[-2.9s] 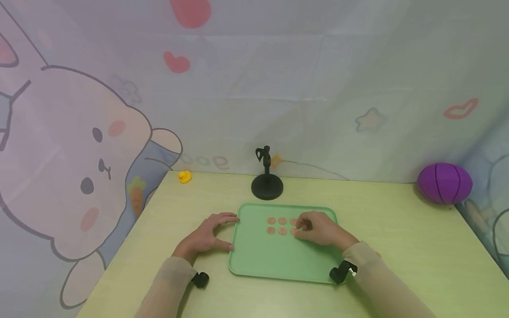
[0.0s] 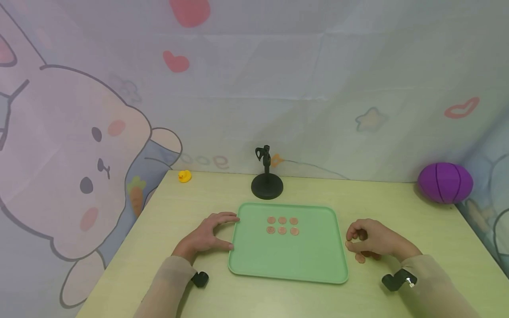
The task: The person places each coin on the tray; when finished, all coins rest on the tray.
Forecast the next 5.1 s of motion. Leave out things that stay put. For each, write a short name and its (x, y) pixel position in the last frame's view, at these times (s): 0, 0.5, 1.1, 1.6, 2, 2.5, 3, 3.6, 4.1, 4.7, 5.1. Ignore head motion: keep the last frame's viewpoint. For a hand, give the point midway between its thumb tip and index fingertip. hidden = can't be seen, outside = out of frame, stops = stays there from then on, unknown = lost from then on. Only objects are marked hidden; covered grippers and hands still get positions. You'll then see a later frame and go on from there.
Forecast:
copper coin: (349, 245) (349, 244) (349, 245) (349, 245) (349, 244) (349, 244) (349, 244) (351, 241) (351, 242) (350, 236) (342, 231)
right hand: (341, 239) (341, 239) (340, 238) (340, 238) (340, 239) (340, 241) (341, 240) (343, 238) (344, 238) (339, 230) (333, 226)

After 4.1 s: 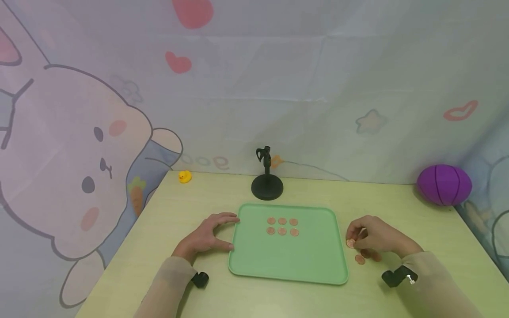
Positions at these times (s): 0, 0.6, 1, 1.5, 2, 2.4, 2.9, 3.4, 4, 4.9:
copper coin: (351, 243) (350, 236) (342, 232) (323, 235) (301, 240) (286, 246) (278, 245) (273, 243) stops
right hand: (344, 239) (339, 231) (333, 226) (314, 229) (295, 237) (282, 241) (275, 240) (271, 238) (269, 236) (291, 226)

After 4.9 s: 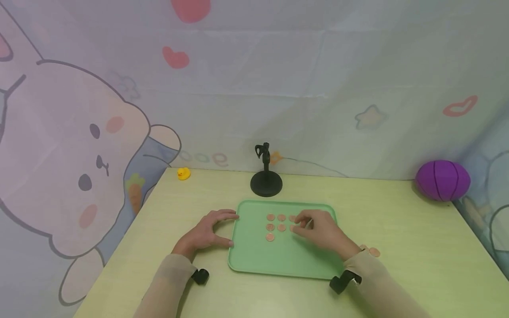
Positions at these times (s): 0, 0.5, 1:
right hand: (291, 223) (330, 223) (350, 239)

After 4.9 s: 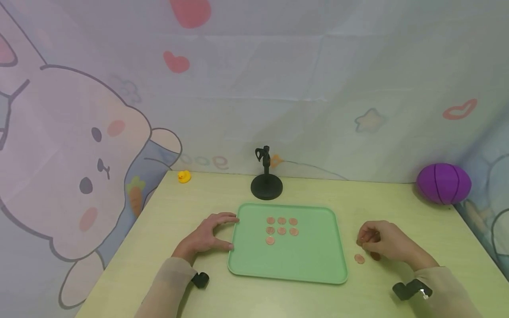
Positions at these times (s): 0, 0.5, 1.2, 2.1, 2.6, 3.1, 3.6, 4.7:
copper coin: (363, 244) (362, 240) (355, 236) (330, 232) (315, 235) (302, 241) (296, 247) (287, 245)
right hand: (352, 238) (348, 235) (344, 230) (322, 228) (308, 231) (295, 237) (292, 242) (283, 239)

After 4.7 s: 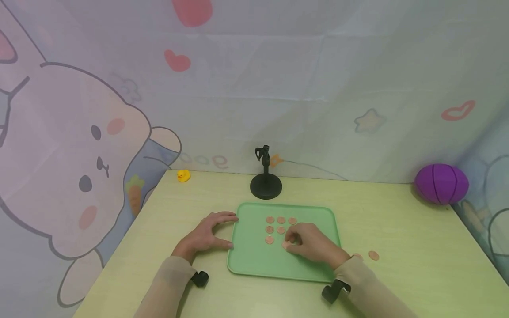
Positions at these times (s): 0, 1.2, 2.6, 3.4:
right hand: (283, 239) (279, 236) (308, 229) (339, 236)

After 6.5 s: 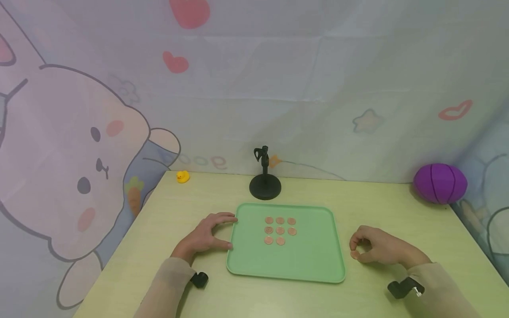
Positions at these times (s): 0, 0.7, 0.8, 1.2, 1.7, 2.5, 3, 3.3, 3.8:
copper coin: (355, 254) (354, 253) (353, 253) (352, 251) (352, 249) (345, 239) (332, 238) (323, 239) (312, 240)
right hand: (345, 247) (346, 249) (346, 248) (347, 246) (344, 245) (335, 234) (322, 233) (316, 234) (305, 236)

